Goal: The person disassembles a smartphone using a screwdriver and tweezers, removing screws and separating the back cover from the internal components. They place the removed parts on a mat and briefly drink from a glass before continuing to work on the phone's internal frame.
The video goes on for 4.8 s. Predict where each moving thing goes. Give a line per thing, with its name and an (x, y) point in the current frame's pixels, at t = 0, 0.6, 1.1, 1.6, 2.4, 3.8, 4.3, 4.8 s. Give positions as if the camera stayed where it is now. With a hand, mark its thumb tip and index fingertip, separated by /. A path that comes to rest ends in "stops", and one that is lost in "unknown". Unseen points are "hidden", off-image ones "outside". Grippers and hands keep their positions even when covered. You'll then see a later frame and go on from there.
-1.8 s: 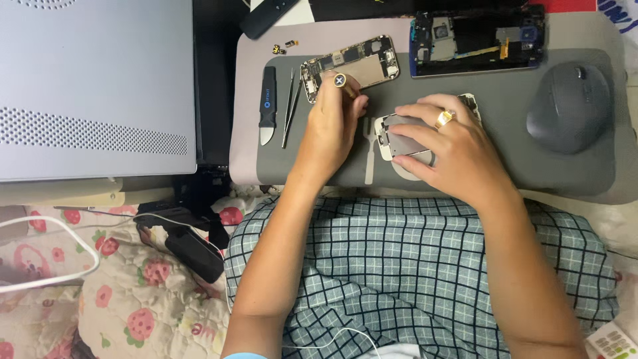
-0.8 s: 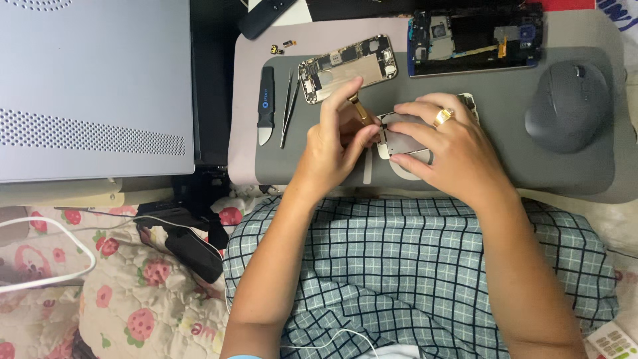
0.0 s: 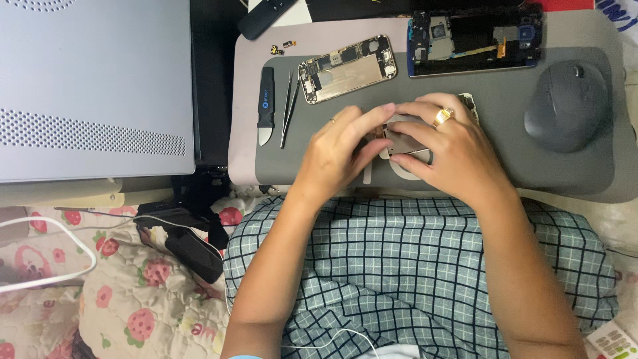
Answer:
white phone screen assembly: (426, 127) (426, 126) (426, 126) (427, 127) (425, 127) (421, 139) stops
gold precision screwdriver: (380, 126) (379, 123) (338, 99) (314, 97) (370, 130) (314, 115) (335, 112) (297, 93)
left hand: (387, 139)/(389, 107) (381, 133)/(385, 97) (353, 100)/(349, 101) (328, 93)/(325, 95) (383, 147)/(367, 139) (298, 104)/(320, 106) (347, 111)/(341, 107) (308, 98)/(308, 111)
right hand: (394, 154)/(392, 126) (393, 157)/(392, 128) (394, 156)/(392, 129) (380, 144)/(381, 122) (391, 166)/(392, 120) (386, 166)/(387, 123) (384, 156)/(392, 121) (389, 154)/(393, 121)

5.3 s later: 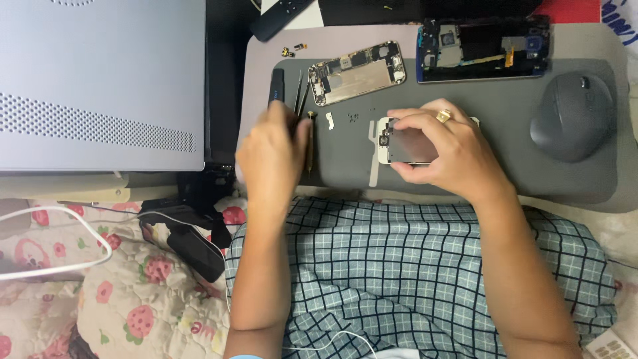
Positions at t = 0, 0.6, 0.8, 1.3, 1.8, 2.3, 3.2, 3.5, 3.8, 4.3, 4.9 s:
white phone screen assembly: (429, 141) (435, 136) (437, 137) (437, 138) (437, 139) (437, 138) (440, 140) (439, 144) (438, 147) (440, 149) (451, 117)
metal tweezers: (300, 102) (341, 115) (359, 141) (358, 147) (360, 144) (363, 142) (374, 133) (377, 147) (382, 156) (393, 174) (419, 185)
left hand: (309, 120)/(288, 124) (339, 124)/(332, 121) (365, 145)/(349, 146) (361, 149)/(361, 146) (364, 148)/(364, 144) (368, 146)/(365, 142) (380, 140)/(380, 134) (369, 151)/(380, 142) (368, 160)/(382, 158) (397, 154)/(385, 160) (420, 156)/(417, 167)
right hand: (396, 163)/(400, 127) (406, 168)/(406, 128) (412, 169)/(410, 130) (417, 171)/(412, 130) (417, 174)/(411, 131) (418, 170)/(416, 130) (398, 160)/(421, 134) (417, 180)/(435, 153) (420, 185)/(436, 154) (422, 182)/(437, 143) (478, 101)/(414, 99)

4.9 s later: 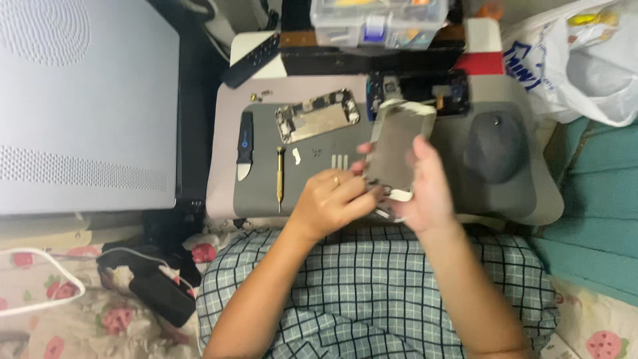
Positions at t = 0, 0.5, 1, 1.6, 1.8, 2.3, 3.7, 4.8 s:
white phone screen assembly: (401, 150) (412, 146) (407, 147) (391, 155) (397, 149) (412, 142) (404, 141) (397, 155)
metal tweezers: (377, 208) (365, 193) (366, 193) (366, 187) (365, 185) (368, 189) (313, 132) (267, 140)
small phone home button: hidden (395, 193) (391, 194) (385, 196) (384, 193) (392, 188) (328, 137) (328, 137)
left hand: (378, 183)/(376, 193) (378, 196)/(376, 190) (374, 194)/(380, 188) (373, 198)/(372, 192) (375, 194)/(375, 188) (374, 190)/(379, 185) (320, 140)/(313, 124) (277, 155)/(266, 161)
right hand: (420, 137)/(370, 136) (439, 134)/(387, 124) (433, 145)/(374, 146) (412, 147)/(368, 151) (419, 142)/(369, 144) (441, 134)/(389, 125) (419, 130)/(375, 125) (395, 156)/(395, 142)

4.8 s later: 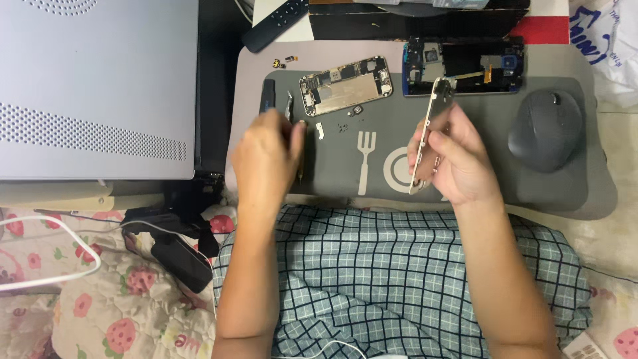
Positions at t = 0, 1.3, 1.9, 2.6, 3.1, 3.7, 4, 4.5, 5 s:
white phone screen assembly: (432, 135) (425, 141) (424, 140) (418, 141) (421, 141) (422, 139) (422, 139) (424, 134) (431, 127)
gold precision screwdriver: (301, 165) (361, 145) (362, 146) (362, 145) (364, 144) (360, 140) (354, 139) (330, 101) (373, 107)
metal tweezers: (289, 112) (286, 131) stops
left hand: (299, 128)/(287, 134) (351, 144)/(337, 132) (350, 145)/(339, 132) (357, 144)/(351, 128) (358, 138)/(354, 114) (363, 141)/(349, 110) (364, 142)/(337, 106) (339, 99)/(322, 80) (383, 111)/(373, 110)
right hand: (430, 136)/(430, 119) (412, 146)/(422, 119) (410, 148)/(422, 116) (399, 152)/(418, 109) (398, 147)/(418, 105) (401, 145)/(422, 107) (399, 146)/(420, 110) (409, 137)/(425, 107) (427, 131)/(427, 108)

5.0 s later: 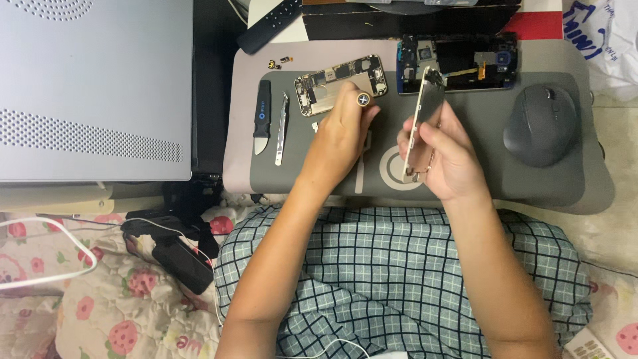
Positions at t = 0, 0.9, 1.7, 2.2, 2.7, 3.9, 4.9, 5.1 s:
white phone screen assembly: (424, 123) (437, 102) (431, 106) (428, 108) (430, 108) (440, 102) (443, 90) (460, 88)
gold precision screwdriver: (364, 104) (338, 132) (355, 140) (357, 139) (358, 138) (342, 130) (327, 109) (287, 110)
left hand: (376, 108)/(366, 108) (346, 131)/(306, 97) (361, 141)/(336, 111) (360, 138)/(347, 114) (361, 139)/(351, 108) (353, 129)/(312, 86) (333, 106)/(332, 104) (287, 108)/(286, 107)
right hand: (420, 127)/(420, 104) (428, 123)/(436, 89) (411, 138)/(432, 91) (407, 137)/(432, 87) (409, 136)/(430, 92) (413, 131)/(440, 92) (415, 125)/(439, 95) (464, 114)/(503, 103)

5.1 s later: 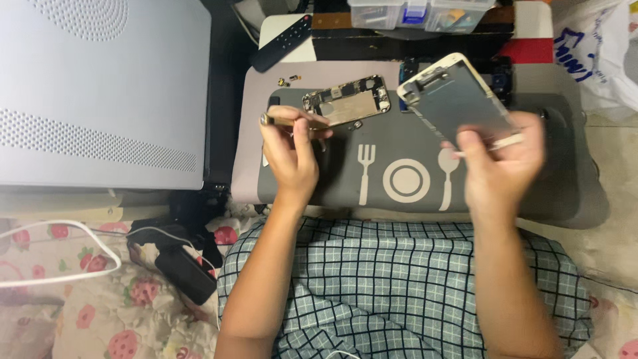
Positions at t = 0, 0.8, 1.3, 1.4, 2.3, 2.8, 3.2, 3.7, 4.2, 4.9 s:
white phone screen assembly: (459, 107) (435, 168) (431, 172) (430, 172) (422, 174) (421, 173) (420, 173) (426, 164) (426, 165) (432, 157)
gold precision screwdriver: (297, 124) (367, 150) (371, 149) (371, 149) (360, 150) (359, 150) (361, 154) (355, 163) (356, 159) (358, 154)
left hand: (298, 122)/(296, 121) (372, 151)/(371, 145) (373, 152)/(373, 146) (373, 151)/(373, 147) (361, 152)/(363, 148) (366, 155)/(364, 143) (365, 155)/(369, 150) (348, 165)/(363, 144) (343, 172)/(359, 142) (349, 159)/(355, 147)
right hand: (462, 131)/(499, 122) (428, 155)/(437, 112) (421, 158)/(431, 116) (420, 158)/(430, 118) (406, 158)/(414, 116) (406, 158)/(416, 117) (404, 157)/(416, 117) (414, 147)/(430, 112) (415, 146)/(429, 113) (425, 143)/(434, 106)

